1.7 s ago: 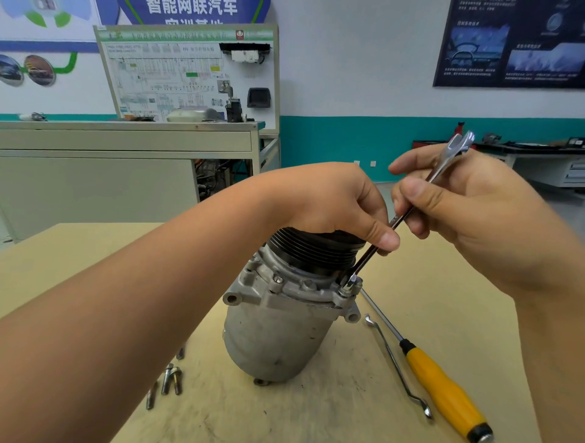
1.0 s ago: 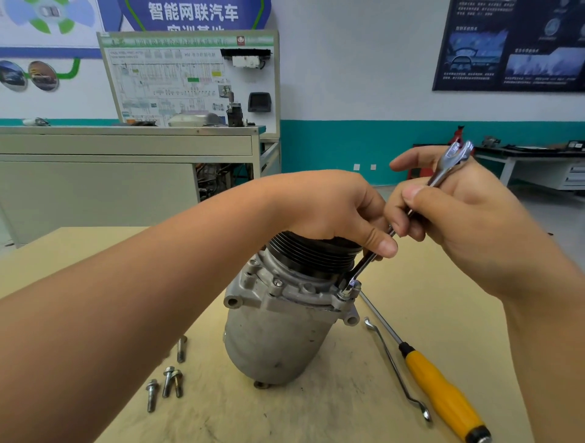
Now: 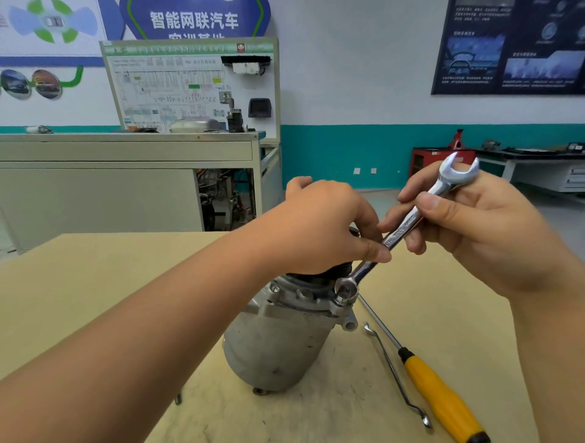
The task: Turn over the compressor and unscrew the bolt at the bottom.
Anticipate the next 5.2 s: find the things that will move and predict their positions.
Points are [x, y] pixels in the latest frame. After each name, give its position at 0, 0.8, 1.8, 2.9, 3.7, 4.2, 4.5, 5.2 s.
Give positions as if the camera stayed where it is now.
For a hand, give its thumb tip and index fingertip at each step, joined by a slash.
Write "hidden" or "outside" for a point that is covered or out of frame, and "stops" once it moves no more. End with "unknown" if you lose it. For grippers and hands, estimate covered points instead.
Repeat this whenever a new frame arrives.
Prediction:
silver open-end wrench: [399, 233] [401, 229] [395, 229] [398, 230] [414, 203] [411, 199] [417, 265] [376, 363]
grey compressor with black pulley: [286, 311] [286, 311] [288, 310] [289, 301] [283, 290] [290, 289] [289, 296] [279, 304]
silver hex flange bolt: [342, 298] [343, 297] [342, 298] [342, 298] [308, 309] [314, 311] [339, 302] [327, 307]
left hand: [397, 248]/[385, 246] [401, 250]/[375, 249] [398, 256]/[380, 250] [275, 319]/[257, 244] [236, 274]/[266, 279] [249, 263]/[277, 254] [232, 273]/[247, 261] [245, 299]/[237, 281]
right hand: [422, 195]/[399, 199] [429, 200]/[409, 206] [408, 191]/[385, 195] [409, 169]/[389, 202] [418, 210]/[401, 202] [403, 219]/[401, 201] [416, 289]/[393, 262] [392, 381]/[357, 365]

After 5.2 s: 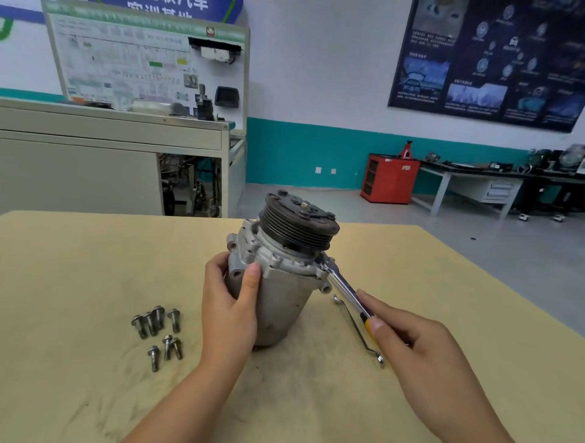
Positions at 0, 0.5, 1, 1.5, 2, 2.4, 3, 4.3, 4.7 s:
silver open-end wrench: [356, 303] [358, 294] [362, 304] [377, 281] [369, 260] [407, 252] [366, 305] [372, 301] [366, 293]
right hand: [365, 318]/[346, 301] [363, 301]/[338, 280] [370, 300]/[343, 284] [380, 278]/[361, 275] [366, 257]/[358, 269] [400, 258]/[399, 260] [365, 305]/[352, 307] [370, 301]/[358, 302] [367, 292]/[349, 291]

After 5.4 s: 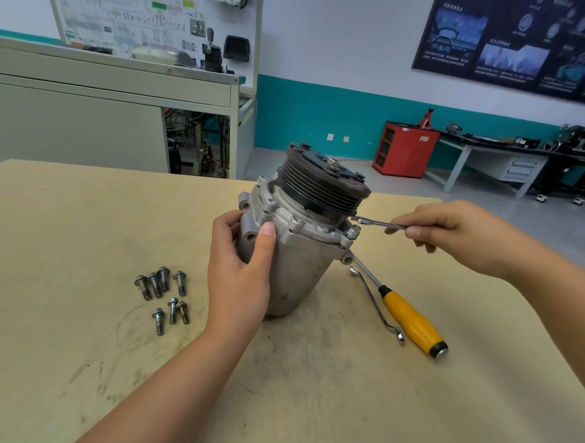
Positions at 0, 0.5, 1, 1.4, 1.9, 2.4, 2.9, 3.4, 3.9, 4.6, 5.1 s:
silver open-end wrench: [404, 227] [403, 265] [409, 247] [425, 207] [404, 195] [399, 188] [399, 191] [383, 190] [386, 176] [389, 175] [389, 173]
right hand: [401, 230]/[380, 228] [403, 261]/[387, 280] [404, 244]/[382, 238] [410, 212]/[410, 212] [386, 203]/[408, 201] [390, 202]/[403, 192] [382, 205]/[416, 198] [376, 193]/[378, 199] [377, 188]/[390, 180] [371, 177]/[398, 181] [373, 183]/[402, 179]

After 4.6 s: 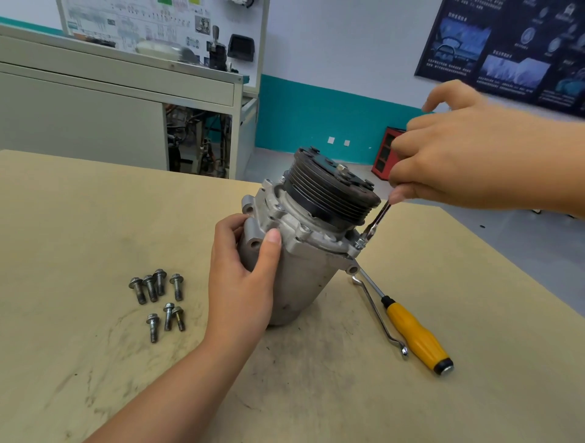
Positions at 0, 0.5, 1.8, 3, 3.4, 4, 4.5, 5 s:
silver open-end wrench: [402, 185] [403, 183] [414, 182] [416, 194] [413, 191] [407, 185] [397, 183] [405, 182]
right hand: [386, 187]/[409, 190] [387, 193]/[414, 189] [376, 205]/[396, 195] outside unknown

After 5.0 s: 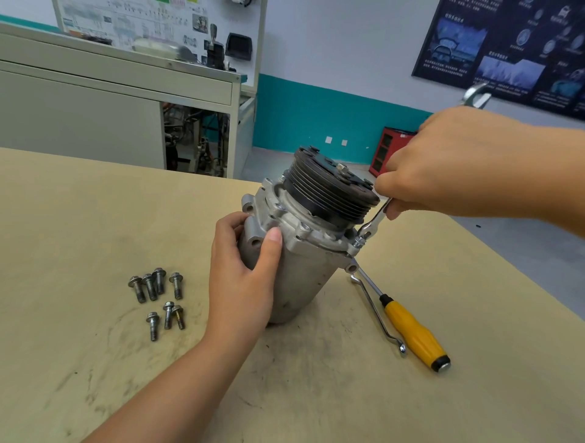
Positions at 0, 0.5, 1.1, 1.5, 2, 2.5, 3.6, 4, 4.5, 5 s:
silver open-end wrench: [405, 181] [416, 187] [416, 195] [422, 184] [417, 188] [416, 184] [395, 175] [400, 176] [406, 185] [415, 189]
left hand: [275, 226]/[263, 217] [276, 226]/[263, 217] [275, 225]/[264, 217] [276, 225]/[263, 216] [275, 224]/[262, 214] [276, 225]/[263, 215] [275, 226]/[262, 216] [370, 177]/[366, 161] [383, 215]/[387, 198] [388, 233]/[392, 225]
right hand: [375, 218]/[381, 196] [376, 216]/[377, 201] [372, 223]/[376, 212] [377, 216]/[398, 207] [370, 223]/[395, 224] [387, 216]/[404, 210] [359, 223]/[375, 194] [368, 216]/[378, 195] [383, 193]/[379, 196] [370, 204]/[375, 204]

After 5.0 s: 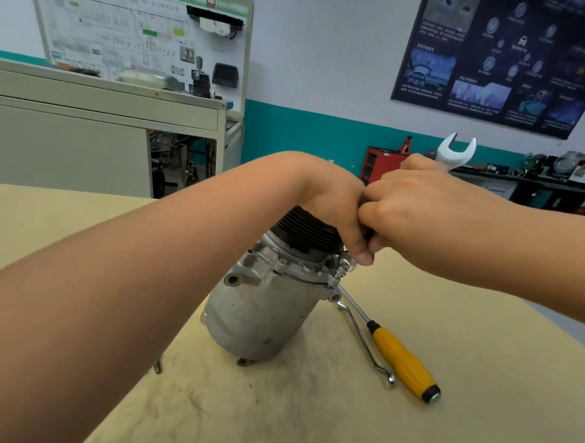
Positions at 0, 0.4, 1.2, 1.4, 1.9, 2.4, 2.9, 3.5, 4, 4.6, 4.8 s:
silver open-end wrench: [389, 217] [397, 216] [403, 218] [405, 218] [390, 206] [374, 196] [382, 201] [392, 206] stops
left hand: [366, 263]/[370, 254] [367, 261]/[372, 251] [378, 250]/[367, 258] [378, 254]/[367, 260] [385, 235]/[382, 246] [373, 235]/[387, 240] [384, 249]/[376, 247] [387, 242]/[387, 249] [383, 234]/[385, 245] [396, 235]/[385, 241] [396, 235]/[381, 243]
right hand: [346, 234]/[353, 232] [349, 232]/[339, 225] [392, 236]/[409, 223] [399, 226]/[432, 224] [382, 200]/[398, 200] [372, 200]/[378, 177] [367, 144]/[377, 135] [414, 156]/[390, 165] [425, 159]/[401, 173] [396, 167]/[394, 180] [397, 168]/[384, 177]

